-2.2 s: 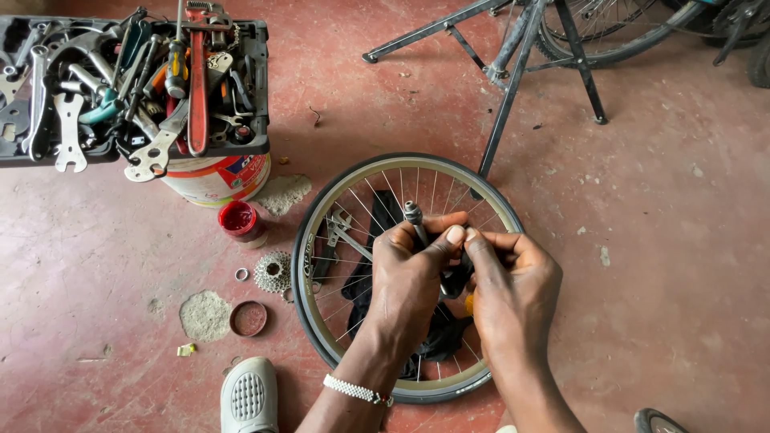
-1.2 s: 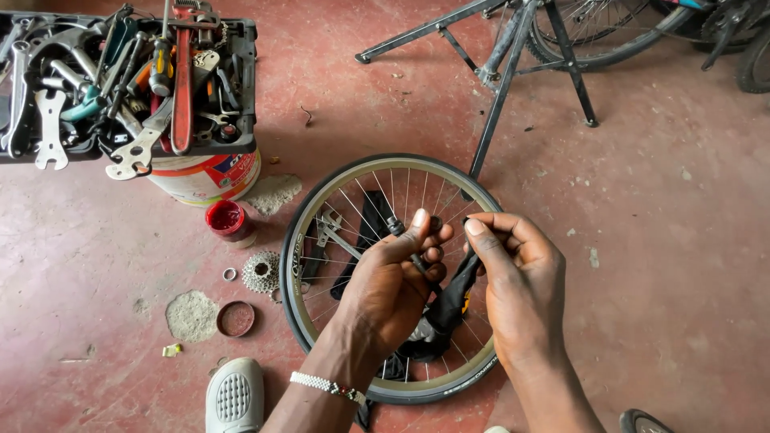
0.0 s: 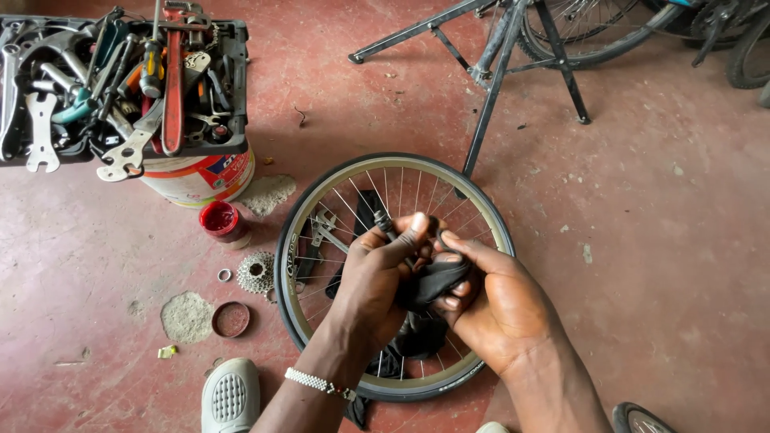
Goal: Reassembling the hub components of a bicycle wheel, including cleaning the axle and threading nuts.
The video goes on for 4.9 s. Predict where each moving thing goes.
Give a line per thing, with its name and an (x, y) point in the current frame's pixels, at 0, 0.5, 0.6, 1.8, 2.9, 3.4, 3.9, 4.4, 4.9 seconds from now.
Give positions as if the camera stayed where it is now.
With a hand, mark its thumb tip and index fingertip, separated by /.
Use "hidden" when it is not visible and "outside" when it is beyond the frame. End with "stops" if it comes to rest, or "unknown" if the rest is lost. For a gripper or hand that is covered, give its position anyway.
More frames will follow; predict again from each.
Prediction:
dark threaded hub axle: (407, 259) (422, 267) (423, 267) (382, 242) (408, 256) (417, 271) (413, 273) (407, 267) (410, 267)
small dark cone nut: (432, 226) (429, 220) (434, 224) (380, 198) (449, 230) (429, 225) hidden hidden hidden
black rag: (427, 301) (445, 294) (445, 294) (419, 281) (436, 303) (457, 280) (436, 303) (431, 312) (427, 310)
left hand: (417, 220)/(430, 225) (410, 213)/(424, 219) (418, 219)/(436, 217) (363, 194)/(379, 186) (439, 235)/(447, 226) (414, 211)/(428, 225) (432, 219)/(439, 246) (447, 219)/(446, 238) (456, 223)/(446, 243)
right hand: (457, 238)/(447, 243) (491, 223)/(482, 218) (498, 221)/(490, 219) (483, 223)/(477, 225) (450, 252)/(437, 232) (495, 232)/(481, 226) (449, 247)/(448, 236) (440, 245)/(438, 236) (446, 245)/(444, 237)

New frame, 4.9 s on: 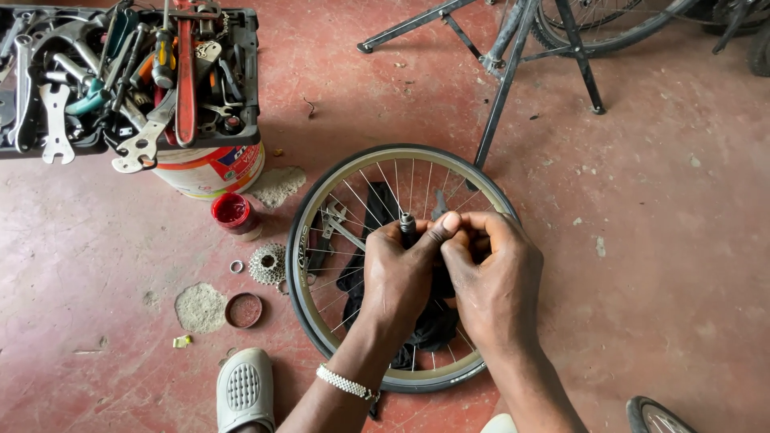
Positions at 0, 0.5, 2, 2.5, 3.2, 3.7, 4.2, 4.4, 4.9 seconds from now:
dark threaded hub axle: (417, 260) (422, 259) (437, 267) (435, 265) (426, 263) (416, 266) stops
small dark cone nut: hidden (463, 216) (454, 207) (461, 209) (456, 211) (444, 226) (440, 225) hidden hidden
black rag: (436, 303) (443, 293) (444, 289) (446, 290) (442, 289) (438, 296) (439, 299) (439, 297) (438, 322)
left hand: (465, 215)/(454, 235) (461, 214)/(457, 231) (438, 206)/(454, 223) (444, 208)/(458, 222) (445, 215)/(454, 218) (433, 223)/(434, 234) (434, 220)/(436, 232) (435, 222)/(438, 233) (436, 227)/(441, 233)
right hand: (454, 237)/(452, 230) (462, 230)/(458, 220) (478, 221)/(469, 219) (477, 220)/(470, 215) (474, 219)/(474, 215) (461, 230)/(462, 224) (459, 236)/(467, 223) (459, 238)/(464, 226) (453, 241)/(455, 228)

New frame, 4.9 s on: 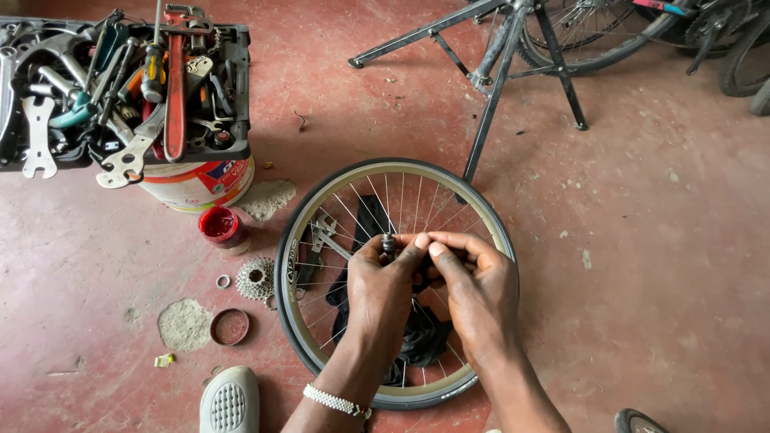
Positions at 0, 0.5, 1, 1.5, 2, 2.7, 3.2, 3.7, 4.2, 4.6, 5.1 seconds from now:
dark threaded hub axle: (398, 274) (409, 280) (408, 300) (291, 244) (205, 190) (209, 205) (308, 190) (417, 229) (446, 260) (452, 260) (465, 272)
small dark cone nut: hidden hidden hidden hidden hidden hidden (327, 151) (450, 197) (465, 212) (470, 221) (481, 226)
looped silver wire: hidden hidden hidden hidden hidden hidden (345, 140) (466, 181) (496, 248) (506, 247) (501, 242)
left hand: (420, 241)/(425, 247) (432, 244)/(436, 251) (428, 255)/(434, 260) (284, 224)/(285, 215) (210, 181)/(202, 153) (208, 180)/(212, 179) (312, 135)/(325, 143) (444, 187)/(452, 191) (457, 208)/(467, 213) (462, 215)/(479, 214) (466, 226)/(480, 221)
right hand: (437, 255)/(438, 242) (436, 253)/(434, 245) (440, 253)/(431, 255) (301, 230)/(294, 222) (223, 156)/(215, 148) (216, 161)/(216, 157) (352, 140)/(364, 137) (470, 191)/(472, 159) (504, 236)/(493, 218) (522, 226)/(504, 224) (506, 232)/(508, 224)

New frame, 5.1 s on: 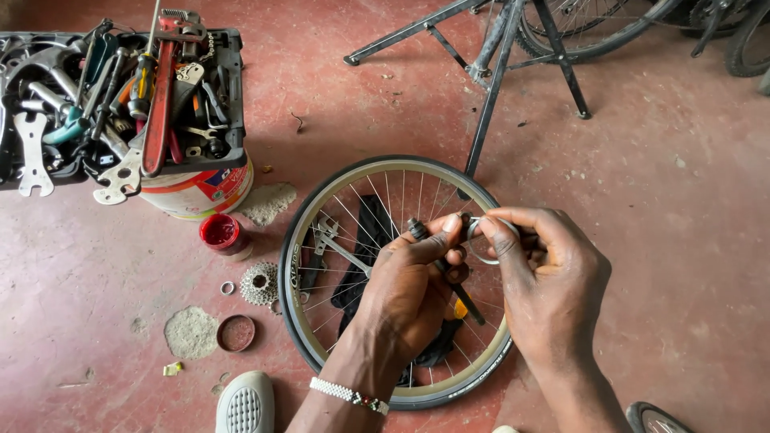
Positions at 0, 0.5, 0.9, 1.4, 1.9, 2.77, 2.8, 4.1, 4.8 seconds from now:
dark threaded hub axle: (449, 273) (449, 271) (448, 271) (453, 273) (453, 276) (451, 265) (450, 265) (421, 252) (440, 279)
looped silver wire: (484, 241) (482, 244) (482, 242) (484, 242) (484, 243) (475, 248) (475, 248) (458, 242) (471, 261)
left hand: (448, 225)/(464, 218) (451, 227)/(463, 217) (454, 226)/(464, 218) (455, 227)/(466, 220) (456, 224)/(468, 227) (457, 222)/(464, 219) (453, 221)/(462, 216) (443, 226)/(450, 227) (458, 231)/(463, 261)
right hand: (488, 230)/(490, 221) (491, 229)/(496, 230) (491, 229)/(493, 228) (492, 228)/(493, 227) (492, 230)/(490, 221) (491, 234)/(492, 232) (490, 232)/(490, 230) (462, 254)/(460, 236) (478, 251)/(472, 237)

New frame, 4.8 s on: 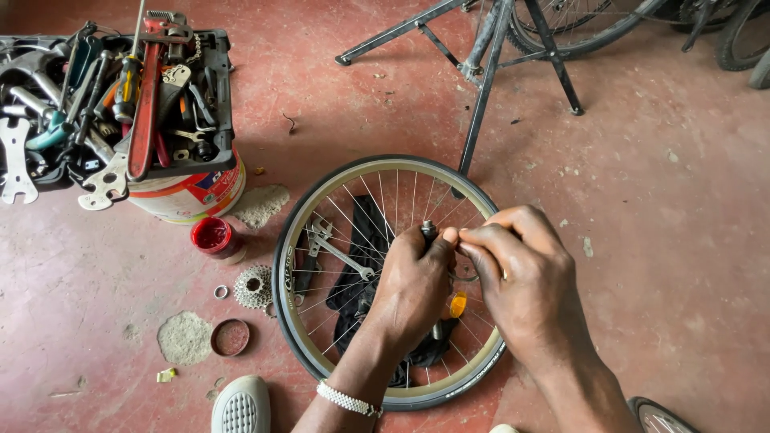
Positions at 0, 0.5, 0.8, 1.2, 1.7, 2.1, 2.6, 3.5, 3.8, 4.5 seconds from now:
dark threaded hub axle: (433, 279) (429, 280) (428, 279) (420, 277) (426, 278) (434, 279) (440, 259) (433, 270) stops
looped silver wire: (464, 260) (457, 259) (455, 258) (450, 263) (463, 247) (467, 249) (490, 281) (503, 260) (499, 259) (498, 255)
left hand: (451, 230)/(456, 260) (442, 226)/(450, 256) (441, 224)/(451, 258) (440, 231)/(444, 253) (444, 235)/(442, 241) (441, 241)/(445, 236) (440, 226)/(441, 210) (449, 233)/(456, 222) (442, 223)/(449, 221) (445, 232)/(456, 213)
right hand: (471, 250)/(465, 236) (469, 251)/(462, 244) (469, 248)/(461, 245) (455, 261)/(455, 255) (492, 226)/(500, 199) (478, 221)/(471, 212) (492, 248)/(491, 245) (475, 243)/(479, 237) stops

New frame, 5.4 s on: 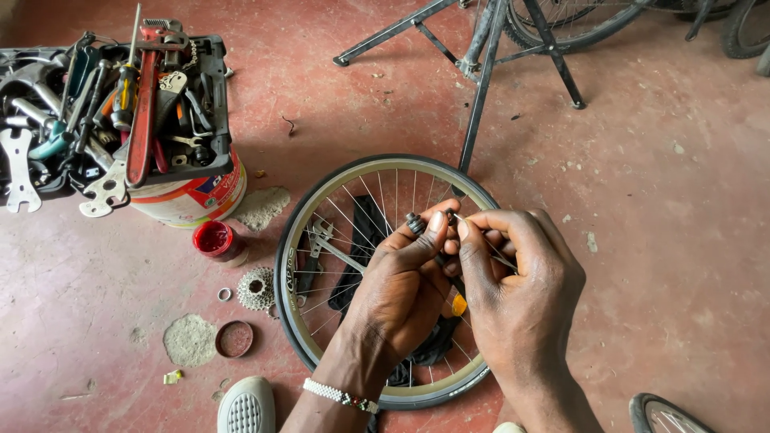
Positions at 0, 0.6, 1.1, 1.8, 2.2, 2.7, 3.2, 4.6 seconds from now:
left hand: (435, 218)/(456, 203) (448, 230)/(466, 208) (440, 226)/(459, 210) (443, 219)/(456, 224) (449, 222)/(462, 224) (451, 224)/(467, 227) (451, 222)/(466, 227) (445, 224)/(451, 224)
right hand: (467, 235)/(471, 229) (470, 237)/(474, 230) (469, 240)/(474, 234) (475, 239)/(477, 233) (477, 235)/(476, 232) (477, 240)/(474, 230) (474, 239)/(472, 229) (483, 237)/(488, 230)

